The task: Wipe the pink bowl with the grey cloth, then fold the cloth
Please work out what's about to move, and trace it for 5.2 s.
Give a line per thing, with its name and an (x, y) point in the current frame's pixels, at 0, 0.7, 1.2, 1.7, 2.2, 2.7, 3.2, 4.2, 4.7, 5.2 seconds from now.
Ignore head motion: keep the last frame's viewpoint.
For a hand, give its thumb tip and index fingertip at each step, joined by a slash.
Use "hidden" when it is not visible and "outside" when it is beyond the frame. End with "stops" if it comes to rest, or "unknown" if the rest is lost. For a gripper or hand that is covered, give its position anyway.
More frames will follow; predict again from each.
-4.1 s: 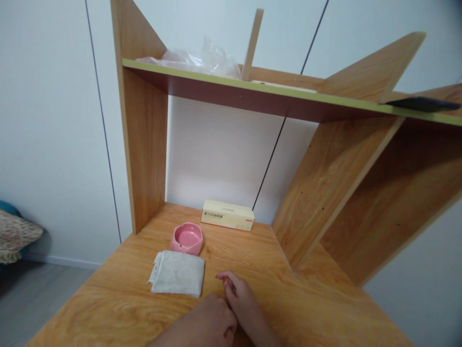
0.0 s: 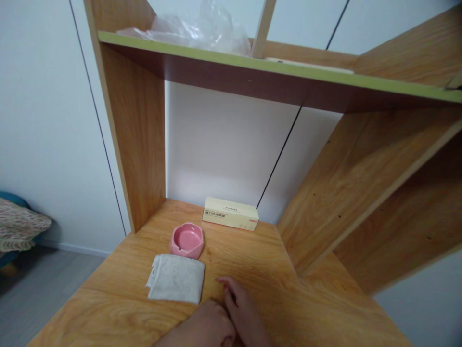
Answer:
left hand: (227, 343)/outside (229, 343)/outside (228, 343)/outside (225, 345)/outside (227, 345)/outside (227, 344)/outside (227, 344)/outside (227, 343)/outside (227, 343)/outside (229, 317)/(224, 331)
right hand: (227, 290)/(217, 284) (227, 290)/(217, 283) (226, 290)/(216, 284) (227, 290)/(217, 283) (227, 290)/(216, 284) (226, 290)/(216, 284) (227, 291)/(216, 284) (227, 291)/(217, 284) (226, 291)/(217, 284) (217, 292)/(211, 277)

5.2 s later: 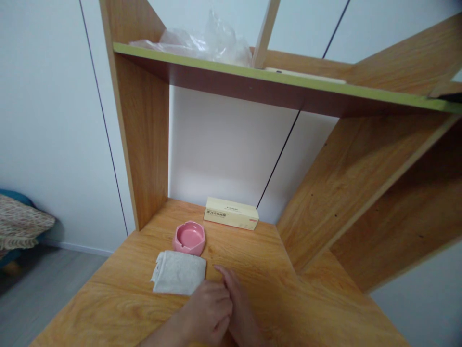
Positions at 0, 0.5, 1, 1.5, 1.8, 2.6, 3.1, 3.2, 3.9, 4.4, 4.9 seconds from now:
pink bowl: (190, 238) (190, 238) (190, 240) (188, 241) (193, 238) (216, 262) (218, 265) (219, 267) (220, 266) (218, 268) (219, 269)
grey cloth: (180, 273) (190, 281) (247, 284) (245, 282) (244, 282) (251, 274) (246, 271) (247, 271) (249, 271) (238, 270) (234, 271)
left hand: (230, 310)/(225, 323) (184, 239)/(189, 238) (178, 233)/(173, 228) (180, 239)/(178, 231) (184, 240)/(180, 229) (204, 252)/(207, 241) (204, 255)/(207, 243) (206, 256)/(208, 245) (208, 258)/(211, 243) (208, 260)/(213, 244) (213, 263)/(216, 245)
right hand: (218, 287)/(213, 273) (214, 296)/(202, 287) (259, 285)/(255, 283) (248, 276)/(252, 276) (253, 278)/(251, 278) (256, 270)/(254, 270) (248, 276)/(250, 269) (249, 277)/(252, 269) (250, 275)/(252, 267) (239, 279)/(237, 269) (240, 269)/(244, 264)

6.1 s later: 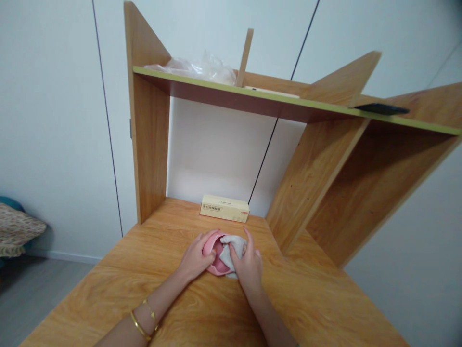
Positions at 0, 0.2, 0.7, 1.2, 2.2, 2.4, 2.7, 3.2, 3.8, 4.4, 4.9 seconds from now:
pink bowl: (217, 254) (218, 254) (219, 253) (221, 261) (217, 246) (217, 247) (220, 252) (224, 255) (226, 248) (223, 251) (224, 253)
grey cloth: (232, 253) (231, 253) (231, 253) (233, 254) (232, 255) (230, 255) (234, 258) (237, 257) (238, 261) (236, 258) (238, 254)
left hand: (213, 253)/(218, 231) (214, 253)/(219, 231) (214, 256)/(221, 232) (218, 264)/(225, 238) (217, 252)/(213, 233) (218, 253)/(214, 234) (219, 262)/(216, 234) (220, 269)/(220, 236) (228, 268)/(216, 228) (221, 267)/(218, 232) (221, 269)/(222, 235)

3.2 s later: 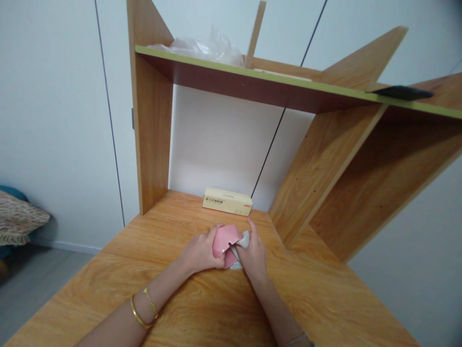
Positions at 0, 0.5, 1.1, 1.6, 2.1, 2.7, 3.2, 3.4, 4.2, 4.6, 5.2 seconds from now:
pink bowl: (227, 246) (229, 238) (226, 242) (227, 243) (230, 237) (227, 246) (228, 246) (231, 236) (225, 246) stops
left hand: (223, 259)/(223, 227) (231, 258)/(219, 219) (224, 257)/(222, 223) (224, 259)/(225, 226) (231, 256)/(218, 216) (227, 260)/(223, 223) (226, 258)/(224, 225) (232, 255)/(219, 218) (221, 258)/(224, 225) (224, 254)/(224, 223) (224, 256)/(220, 222)

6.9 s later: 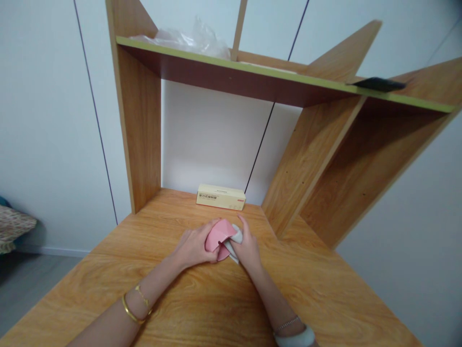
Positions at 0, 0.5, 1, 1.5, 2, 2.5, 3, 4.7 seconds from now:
pink bowl: (220, 239) (219, 234) (209, 224) (203, 220) (206, 222) (203, 220) (209, 224) (253, 234)
grey cloth: (233, 241) (234, 242) (239, 241) (227, 254) (227, 253) (219, 260) (214, 263) (214, 287)
left hand: (218, 251)/(219, 219) (216, 243)/(213, 218) (201, 220)/(202, 223) (197, 217)/(194, 222) (199, 219)/(197, 222) (198, 216)/(195, 222) (203, 220)/(201, 221) (212, 240)/(217, 237)
right hand: (230, 235)/(239, 215) (235, 232)/(243, 216) (247, 226)/(255, 220) (238, 229)/(242, 244) (238, 230)/(239, 241) (231, 235)/(226, 249) (228, 229)/(228, 226) (227, 294)/(233, 284)

